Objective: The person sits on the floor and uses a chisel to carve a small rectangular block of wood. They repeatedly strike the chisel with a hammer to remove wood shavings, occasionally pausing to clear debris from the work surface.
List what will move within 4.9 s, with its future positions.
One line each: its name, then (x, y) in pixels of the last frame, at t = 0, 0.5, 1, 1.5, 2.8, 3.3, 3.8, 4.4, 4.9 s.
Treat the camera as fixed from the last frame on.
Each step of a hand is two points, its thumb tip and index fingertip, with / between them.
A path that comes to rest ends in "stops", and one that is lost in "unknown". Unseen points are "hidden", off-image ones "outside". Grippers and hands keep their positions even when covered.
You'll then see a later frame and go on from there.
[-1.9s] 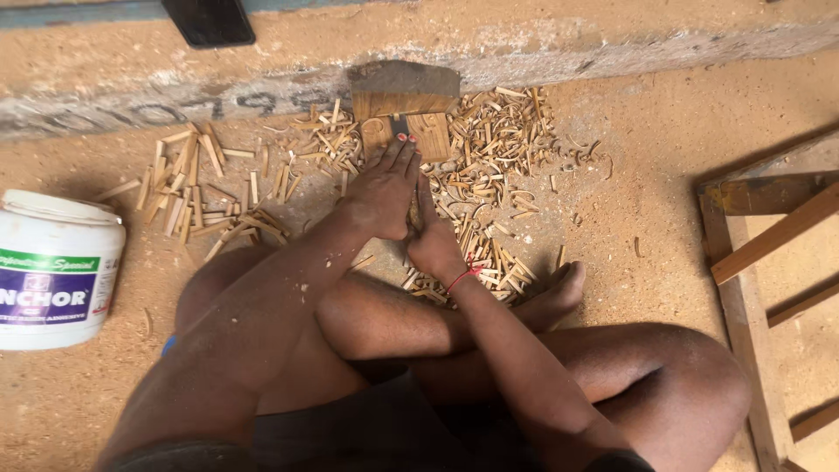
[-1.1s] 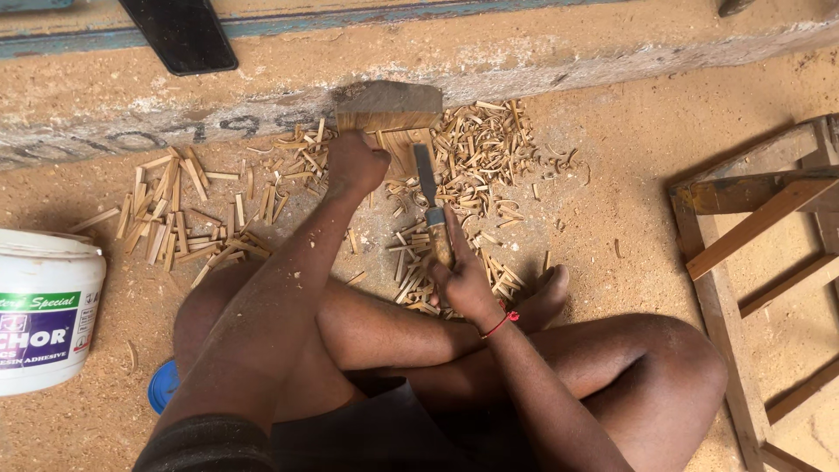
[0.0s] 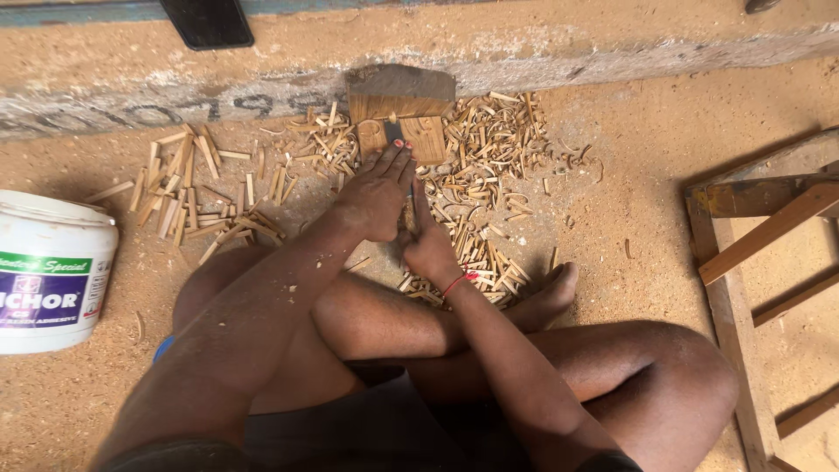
wooden-handled chisel: (406, 199) (490, 169) (621, 190) (620, 187) (591, 208) (567, 202) (558, 204) (546, 209) (435, 222)
small wooden peg: hidden hidden hidden hidden hidden hidden (215, 166) (381, 124) (395, 128)
left hand: (388, 224)/(408, 157) (394, 147)/(383, 134) (450, 147)/(451, 136) (472, 131)/(477, 120) (130, 166)/(134, 164) (163, 213)/(152, 204) (217, 180)/(210, 163) (397, 140)/(380, 135) (402, 132)/(385, 131)
right hand: (402, 235)/(424, 178) (470, 215)/(499, 165) (606, 238)/(627, 185) (605, 241)/(626, 187) (576, 258)/(603, 208) (557, 248)/(572, 205) (546, 255)/(571, 200) (529, 271)/(563, 201) (440, 279)/(450, 215)

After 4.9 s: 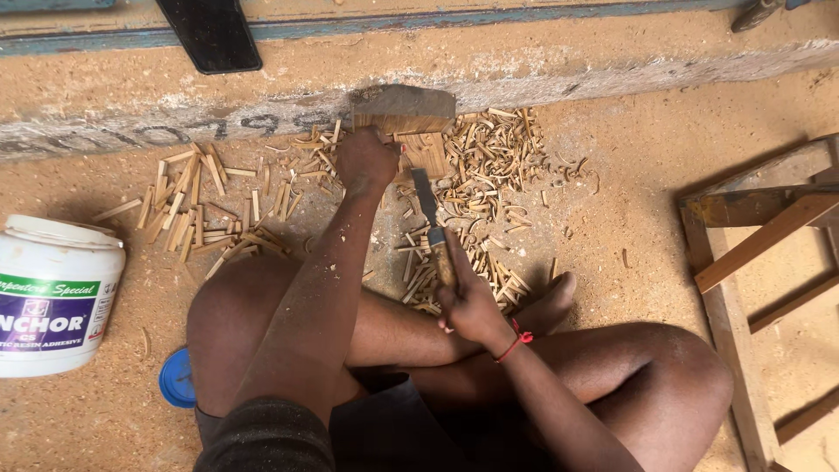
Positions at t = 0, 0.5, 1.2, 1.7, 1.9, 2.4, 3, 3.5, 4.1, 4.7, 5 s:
wooden-handled chisel: (437, 236) (422, 234) (417, 235) (411, 199) (460, 188) (442, 232) (426, 236) (414, 214) (492, 182) (560, 195) (547, 204)
small wooden peg: (396, 144) (397, 142) (397, 147) (397, 147) (398, 150) (395, 144) (395, 146) (395, 146) (393, 146) (423, 214) hidden
left hand: (402, 147)/(385, 146) (407, 146)/(386, 144) (405, 273)/(418, 202) (413, 231)/(411, 171) (391, 167)/(385, 159) (396, 153)/(383, 150) (403, 244)/(422, 203) (408, 247)/(412, 176) (402, 160)/(382, 153) (420, 215)/(416, 196) (217, 161)/(224, 153)
right hand: (442, 292)/(451, 229) (431, 287)/(438, 225) (414, 278)/(434, 219) (407, 238)/(428, 184) (441, 232)/(468, 183) (446, 285)/(458, 222) (430, 284)/(443, 221) (411, 247)/(429, 193) (477, 230)/(503, 174) (544, 250)/(573, 188) (535, 259)/(562, 193)

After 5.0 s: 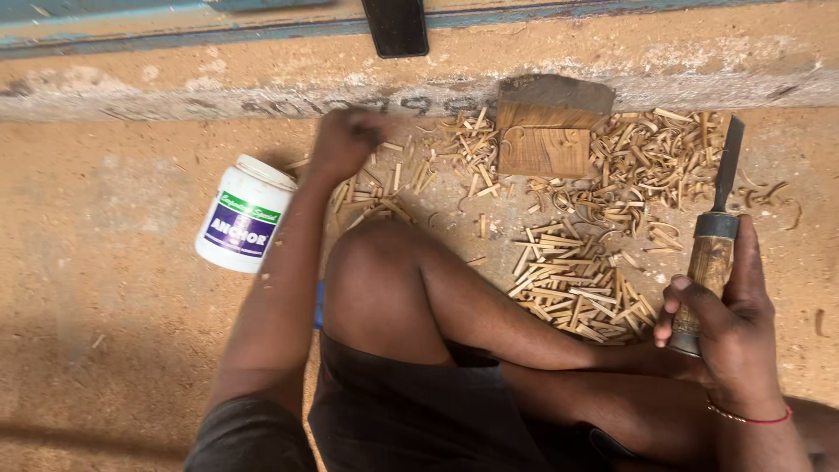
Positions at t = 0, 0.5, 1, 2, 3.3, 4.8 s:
wooden-handled chisel: (716, 227) (689, 227) (654, 225) (554, 232) (553, 239) (628, 219)
small wooden peg: hidden hidden (511, 149) (547, 137) stops
left hand: (380, 134)/(387, 129) (353, 190)/(345, 187) (499, 165)/(489, 155) (547, 152)/(538, 149) (532, 248)/(565, 195) (546, 148)/(534, 144)
right hand: (682, 287)/(742, 217) (657, 286)/(714, 218) (619, 292)/(679, 224) (544, 284)/(572, 224) (547, 283)/(574, 222) (594, 269)/(650, 212)

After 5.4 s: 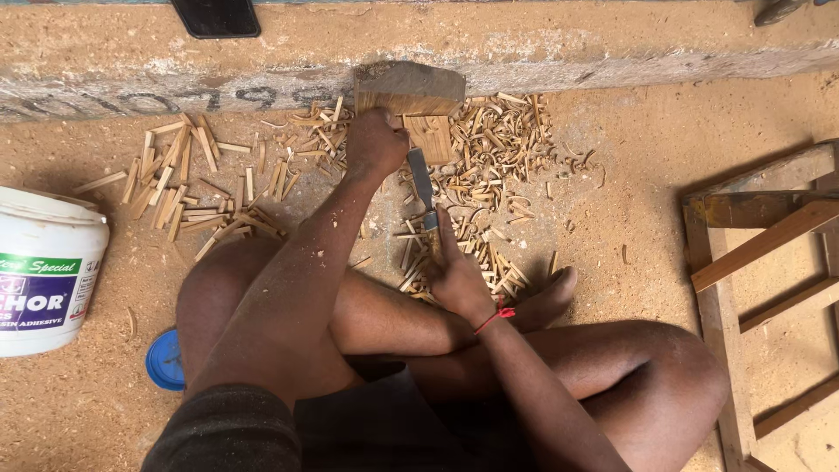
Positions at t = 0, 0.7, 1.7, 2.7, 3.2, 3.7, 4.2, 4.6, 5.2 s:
wooden-handled chisel: (430, 219) (417, 191) (517, 188) (444, 218) (429, 222) (414, 204) (440, 198) (430, 224) (422, 197)
left hand: (404, 135)/(397, 131) (407, 211)/(419, 146) (423, 159)/(436, 141) (398, 140)/(398, 138) (400, 151)/(408, 145) (395, 225)/(414, 159) (423, 222)/(440, 169) (414, 252)/(431, 186) (404, 225)/(422, 153)
right hand: (428, 265)/(448, 204) (407, 227)/(431, 169) (497, 243)/(534, 179) (438, 266)/(459, 205) (428, 268)/(447, 206) (409, 235)/(433, 178) (431, 244)/(448, 183) (426, 265)/(446, 206) (415, 235)/(438, 175)

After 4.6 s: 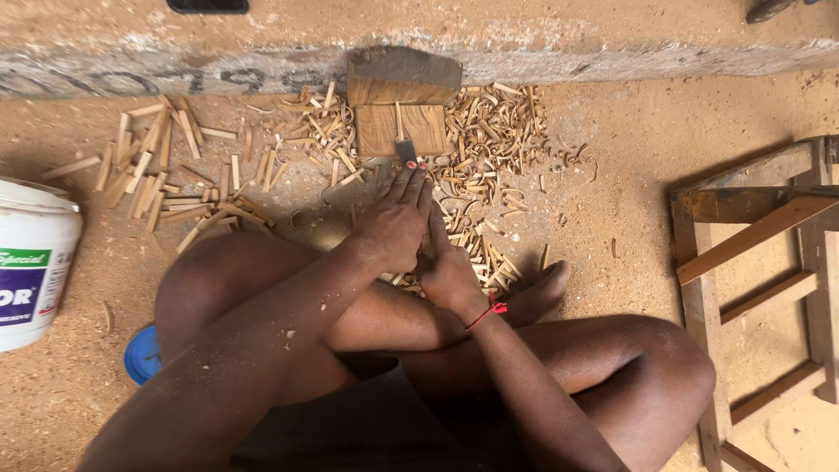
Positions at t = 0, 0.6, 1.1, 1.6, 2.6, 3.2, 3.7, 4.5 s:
wooden-handled chisel: (422, 216) (414, 188) (455, 166) (567, 199) (540, 207) (509, 211) (535, 211) (552, 196)
small wooden peg: (399, 122) (399, 122) hidden hidden (477, 248) (491, 236) hidden hidden
left hand: (405, 245)/(424, 177) (396, 217)/(415, 143) (399, 136)/(386, 115) (445, 140)/(431, 116) (447, 226)/(459, 214) (452, 221)/(461, 219) (438, 225)/(436, 223) (100, 176)/(102, 161)
right hand: (418, 258)/(438, 198) (406, 227)/(430, 166) (437, 211)/(465, 158) (548, 247)/(576, 188) (502, 269)/(559, 194) (470, 268)/(529, 200) (506, 267)/(554, 200) (518, 241)/(553, 196)

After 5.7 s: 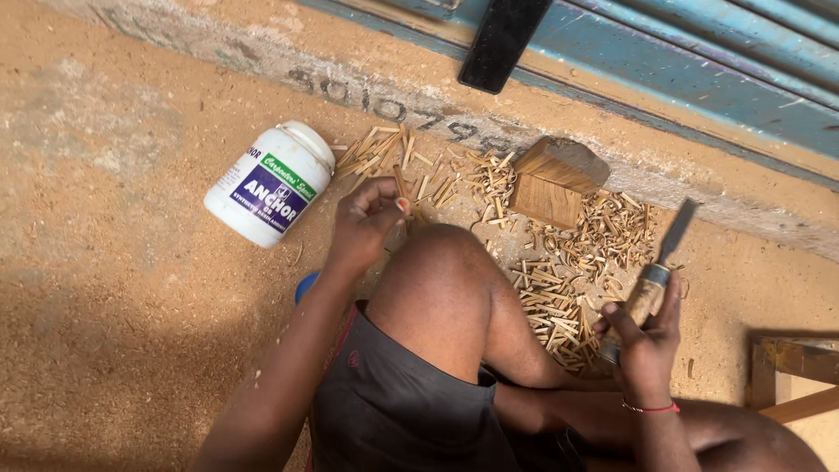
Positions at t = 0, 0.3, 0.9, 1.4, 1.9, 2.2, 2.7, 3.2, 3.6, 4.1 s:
wooden-handled chisel: (654, 275) (619, 279) (602, 297) (556, 285) (538, 275) (530, 277) (529, 269) (523, 247) (519, 250) (567, 242)
small wooden peg: (400, 185) (523, 203) (550, 191) (553, 191) (555, 196) (563, 195) stops
left hand: (404, 205)/(406, 192) (481, 219)/(487, 206) (517, 202)/(510, 195) (531, 204)/(517, 197) (538, 204)/(520, 195) (513, 263)/(533, 246) (502, 295)/(539, 243) (503, 274)/(538, 217) (501, 278)/(532, 224) (520, 212)/(519, 204)
right hand: (612, 310)/(671, 271) (583, 313)/(633, 271) (582, 341)/(617, 296) (542, 335)/(570, 286) (522, 322)/(554, 269) (518, 323)/(551, 274) (512, 309)/(546, 265) (503, 278)/(541, 238) (498, 266)/(538, 236) (537, 271)/(578, 239)

